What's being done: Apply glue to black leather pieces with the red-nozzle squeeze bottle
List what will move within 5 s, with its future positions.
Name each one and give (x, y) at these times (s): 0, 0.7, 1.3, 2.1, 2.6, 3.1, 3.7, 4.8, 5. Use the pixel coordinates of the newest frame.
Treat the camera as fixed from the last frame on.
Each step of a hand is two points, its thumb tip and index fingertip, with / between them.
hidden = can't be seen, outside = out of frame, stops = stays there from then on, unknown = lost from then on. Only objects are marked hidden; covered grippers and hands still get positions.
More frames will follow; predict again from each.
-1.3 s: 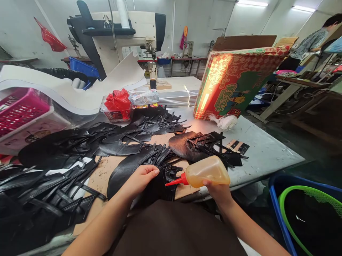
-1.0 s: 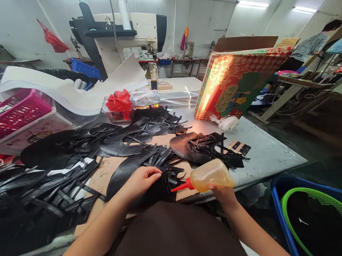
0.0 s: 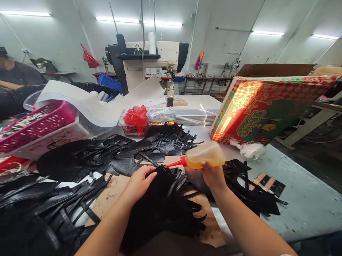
red-nozzle glue squeeze bottle: (203, 156) (201, 162) (209, 168) outside hidden outside (295, 204) (247, 214) (250, 218)
black leather shoe upper with straps: (160, 206) (161, 206) (161, 205) (173, 198) (217, 192) (226, 196) stops
black leather shoe upper with straps: hidden hidden hidden hidden hidden (187, 199) (158, 196) (161, 207) (161, 206)
left hand: (156, 172)/(159, 171) (158, 171)/(160, 171) (158, 170)/(157, 170) (171, 161)/(166, 161) (238, 164)/(233, 165) (218, 158)/(219, 158) (173, 230)/(175, 223) (186, 205)/(179, 216) (184, 204)/(177, 214)
right hand: (201, 160)/(200, 147) (197, 166)/(201, 159) (203, 173)/(208, 158) outside unknown

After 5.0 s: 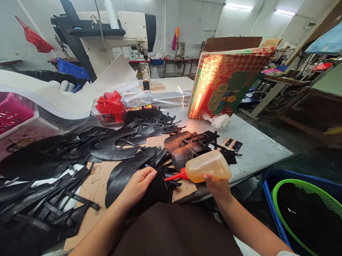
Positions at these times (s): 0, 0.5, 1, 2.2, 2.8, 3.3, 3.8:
red-nozzle glue squeeze bottle: (206, 168) (213, 171) (205, 144) (164, 139) (171, 138) (174, 141) (183, 147)
left hand: (157, 171)/(153, 180) (155, 173)/(155, 177) (144, 164)/(136, 158) (138, 156)/(140, 155) (141, 161)/(139, 164) (141, 159)/(143, 160) (141, 158)/(141, 159)
right hand: (203, 174)/(206, 163) (211, 176)/(212, 165) (205, 146)/(206, 138) (171, 135)/(163, 137) (166, 143)/(171, 132) (168, 147)/(176, 135) (176, 153)/(184, 141)

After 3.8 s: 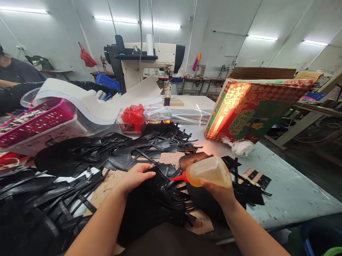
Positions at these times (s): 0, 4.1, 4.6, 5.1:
black leather shoe upper with straps: (152, 203) outside (52, 254) (56, 224)
left hand: (159, 174)/(158, 175) outside (1, 250)/outside (140, 222)/(144, 208)

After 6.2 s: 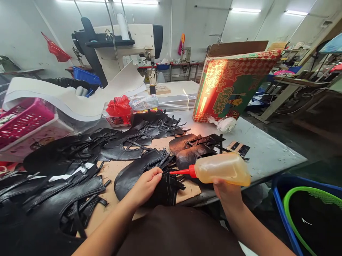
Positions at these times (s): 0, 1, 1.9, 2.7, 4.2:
red-nozzle glue squeeze bottle: (220, 170) (211, 171) (214, 146) (172, 144) (194, 142)
left hand: (162, 173)/(161, 180) (163, 173)/(159, 180) (153, 163)/(149, 157) (151, 158)/(149, 158) (150, 154)/(148, 156)
right hand: (212, 177)/(213, 162) (205, 177)/(206, 163) (214, 149)/(212, 140) (178, 141)/(169, 142) (188, 146)/(193, 136)

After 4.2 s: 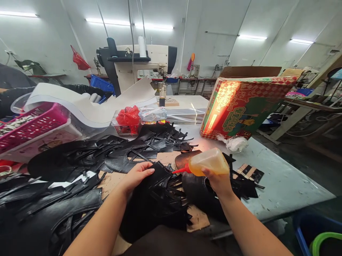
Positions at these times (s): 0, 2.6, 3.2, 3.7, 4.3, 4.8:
red-nozzle glue squeeze bottle: (207, 164) (233, 173) (263, 194) (230, 203) (222, 204) (221, 206)
black leather shoe upper with straps: (154, 199) (110, 152) (121, 147) stops
left hand: (158, 171)/(155, 171) (126, 137)/(128, 135) (166, 223)/(168, 213) (173, 202)/(170, 208) (173, 199)/(169, 206) (169, 197)/(167, 203)
right hand: (201, 167)/(205, 156) (262, 180)/(235, 171) (302, 219)/(252, 174) (224, 214)/(219, 196) (215, 213)/(216, 197) (216, 217)/(215, 199)

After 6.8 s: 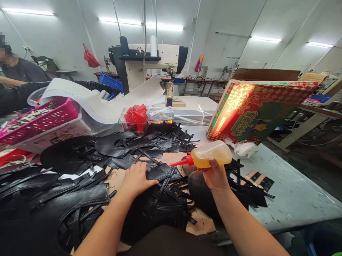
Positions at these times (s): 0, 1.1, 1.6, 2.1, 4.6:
red-nozzle glue squeeze bottle: (209, 155) (211, 159) (202, 157) (205, 163) hidden
black leather shoe upper with straps: (158, 199) (158, 201) (158, 200) (158, 201) outside
left hand: (154, 180)/(148, 168) (154, 174)/(155, 174) (159, 173)/(158, 177) (158, 172)/(158, 175) outside
right hand: (210, 157)/(207, 148) (212, 162)/(206, 152) (196, 162)/(201, 148) (200, 170)/(207, 158) unknown

